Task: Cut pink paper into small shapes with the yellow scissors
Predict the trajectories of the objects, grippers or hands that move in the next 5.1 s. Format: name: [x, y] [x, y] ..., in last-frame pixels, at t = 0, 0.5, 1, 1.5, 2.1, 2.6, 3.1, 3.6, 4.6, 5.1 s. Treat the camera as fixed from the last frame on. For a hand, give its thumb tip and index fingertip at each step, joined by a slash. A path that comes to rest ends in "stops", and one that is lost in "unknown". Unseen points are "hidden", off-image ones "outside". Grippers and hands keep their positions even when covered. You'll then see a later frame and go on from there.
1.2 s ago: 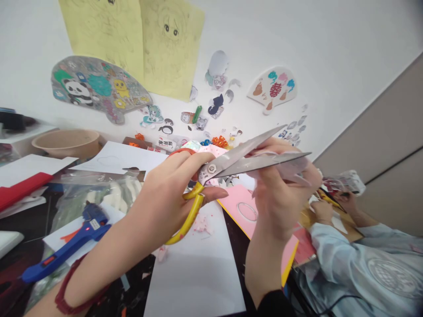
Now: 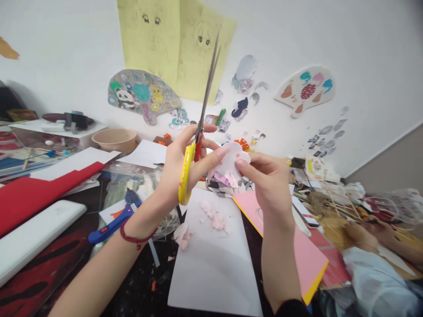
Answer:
yellow and red handled scissors: [199, 136] [200, 141] [199, 140] [204, 145] [207, 144] [207, 143] [207, 146] [213, 149] [207, 133] [231, 166]
small pale pink paper piece: [231, 161] [228, 160] [228, 154] [231, 158] [233, 169] [238, 170] [237, 171] [240, 171] [244, 165] [299, 151]
left hand: [228, 152]/[218, 133] [225, 157]/[215, 138] [228, 156]/[214, 138] [230, 163]/[220, 144] [235, 161]/[224, 144] [233, 164]/[226, 141] [235, 161]/[227, 142] [235, 168]/[230, 144] [226, 152]/[219, 131] [245, 183]/[233, 155]
right hand: [234, 161]/[237, 165] [228, 168]/[228, 164] [232, 161]/[232, 163] [229, 163]/[229, 165] [228, 166]/[230, 163] [233, 169]/[235, 171] [229, 163]/[232, 163] [235, 162]/[238, 163] [238, 158]/[241, 159] [302, 147]/[297, 150]

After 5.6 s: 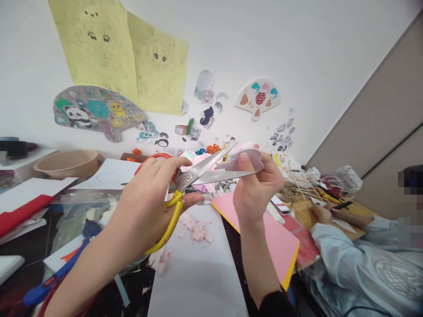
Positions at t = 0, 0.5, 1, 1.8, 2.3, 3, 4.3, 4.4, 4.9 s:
yellow and red handled scissors: [188, 178] [186, 177] [187, 179] [191, 178] [191, 180] [184, 168] [193, 185] stops
small pale pink paper piece: [243, 158] [222, 168] [218, 170] [221, 170] [223, 171] [224, 170] [249, 159] [248, 160] [243, 160]
left hand: [199, 188]/[189, 167] [199, 186]/[191, 172] [199, 187]/[194, 172] [198, 187]/[194, 176] [198, 189]/[195, 184] [197, 185]/[185, 156] [200, 195]/[195, 185] [200, 196]/[194, 186] [199, 192]/[195, 182]
right hand: [241, 152]/[241, 157] [214, 168]/[217, 165] [209, 171]/[213, 166] [213, 170]/[218, 166] [215, 170]/[219, 168] [220, 163]/[221, 161] [247, 153]/[251, 150] [246, 153]/[251, 150] [238, 155]/[244, 154]

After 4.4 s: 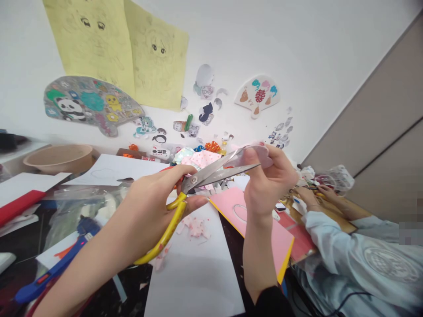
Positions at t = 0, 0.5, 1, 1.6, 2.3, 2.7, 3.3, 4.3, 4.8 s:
small pale pink paper piece: [249, 157] [244, 157] [222, 163] [222, 162] [223, 162] [224, 162] [221, 162] [224, 168] [230, 173]
left hand: [200, 192]/[194, 182] [199, 189]/[195, 179] [202, 186]/[197, 176] [203, 187]/[197, 178] [203, 186]/[196, 181] [201, 187]/[194, 182] [207, 187]/[195, 173] [205, 193]/[193, 181] [207, 192]/[187, 190]
right hand: [247, 150]/[252, 147] [239, 152]/[245, 150] [219, 161]/[222, 160] [219, 163]/[220, 165] [221, 164]/[224, 162] [220, 164]/[224, 163] [218, 165]/[220, 164] [221, 166]/[225, 163] [222, 169]/[228, 166]

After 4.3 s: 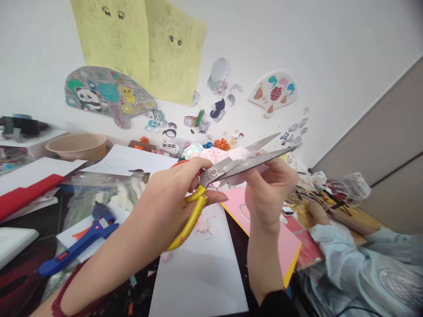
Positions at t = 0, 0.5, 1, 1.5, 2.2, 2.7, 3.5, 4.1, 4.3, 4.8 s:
yellow and red handled scissors: [211, 173] [210, 176] [205, 172] [206, 170] [206, 169] [207, 175] [190, 157] [153, 139] [174, 145] [186, 155]
small pale pink paper piece: [245, 165] [250, 171] [244, 167] [245, 166] [242, 167] [249, 166] [216, 181] [214, 166] [213, 165] [217, 168]
left hand: [220, 190]/[209, 176] [225, 188]/[202, 184] [213, 184]/[198, 186] [212, 184]/[204, 176] [217, 182]/[197, 184] [211, 165]/[218, 195] [211, 172]/[204, 157] [183, 147]/[178, 135] [202, 161]/[191, 142] [206, 171]/[202, 156]
right hand: [241, 162]/[245, 160] [241, 166]/[248, 163] [236, 160]/[238, 159] [234, 161]/[235, 155] [231, 162]/[234, 161] [239, 161]/[240, 161] [203, 180]/[205, 181] [205, 167]/[210, 172] [207, 164]/[210, 171] [205, 163]/[208, 167]

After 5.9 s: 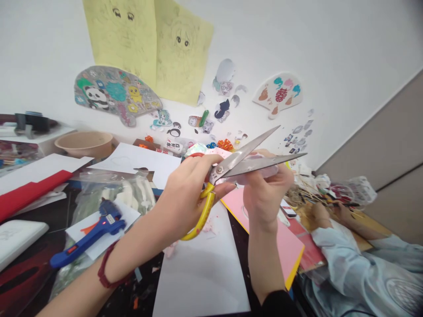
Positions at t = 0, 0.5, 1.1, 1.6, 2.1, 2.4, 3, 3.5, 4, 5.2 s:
yellow and red handled scissors: [217, 172] [218, 171] [222, 173] [222, 175] [217, 171] [204, 160] [195, 159] [199, 159] [221, 174] [223, 177]
small pale pink paper piece: [256, 169] [256, 169] [262, 168] [266, 169] [264, 169] [252, 168] [240, 169] [241, 168] [265, 168] [269, 171]
left hand: [233, 182]/[224, 167] [233, 180]/[224, 168] [232, 183]/[224, 174] [234, 185]/[223, 181] [237, 188]/[227, 170] [230, 174]/[220, 160] [220, 173]/[214, 157] [223, 172]/[215, 155] [233, 184]/[228, 168] [236, 185]/[231, 172]
right hand: [242, 161]/[246, 162] [242, 159]/[245, 161] [246, 162]/[249, 164] [249, 165]/[252, 172] [246, 165]/[250, 166] [235, 165]/[239, 170] [226, 162]/[228, 164] [228, 161]/[231, 163] [249, 161]/[250, 162] [249, 164]/[253, 165]

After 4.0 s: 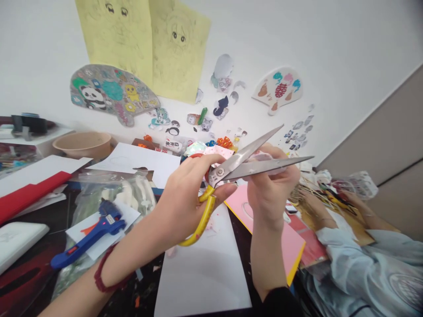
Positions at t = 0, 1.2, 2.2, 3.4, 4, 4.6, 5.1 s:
yellow and red handled scissors: [219, 173] [221, 175] [222, 177] [220, 181] [203, 161] [189, 202] [184, 195]
small pale pink paper piece: [263, 166] [268, 168] [275, 169] [282, 172] [272, 164] [272, 167] [217, 199]
left hand: [231, 182]/[226, 166] [234, 184]/[229, 170] [226, 185]/[226, 182] [228, 190]/[206, 201] [212, 173]/[198, 160] [182, 201]/[191, 190] [212, 205]/[196, 192]
right hand: [246, 159]/[248, 159] [247, 162]/[251, 162] [252, 166]/[256, 167] [254, 171]/[259, 169] [253, 160]/[256, 161] [263, 161]/[251, 168] [205, 201]/[222, 212]

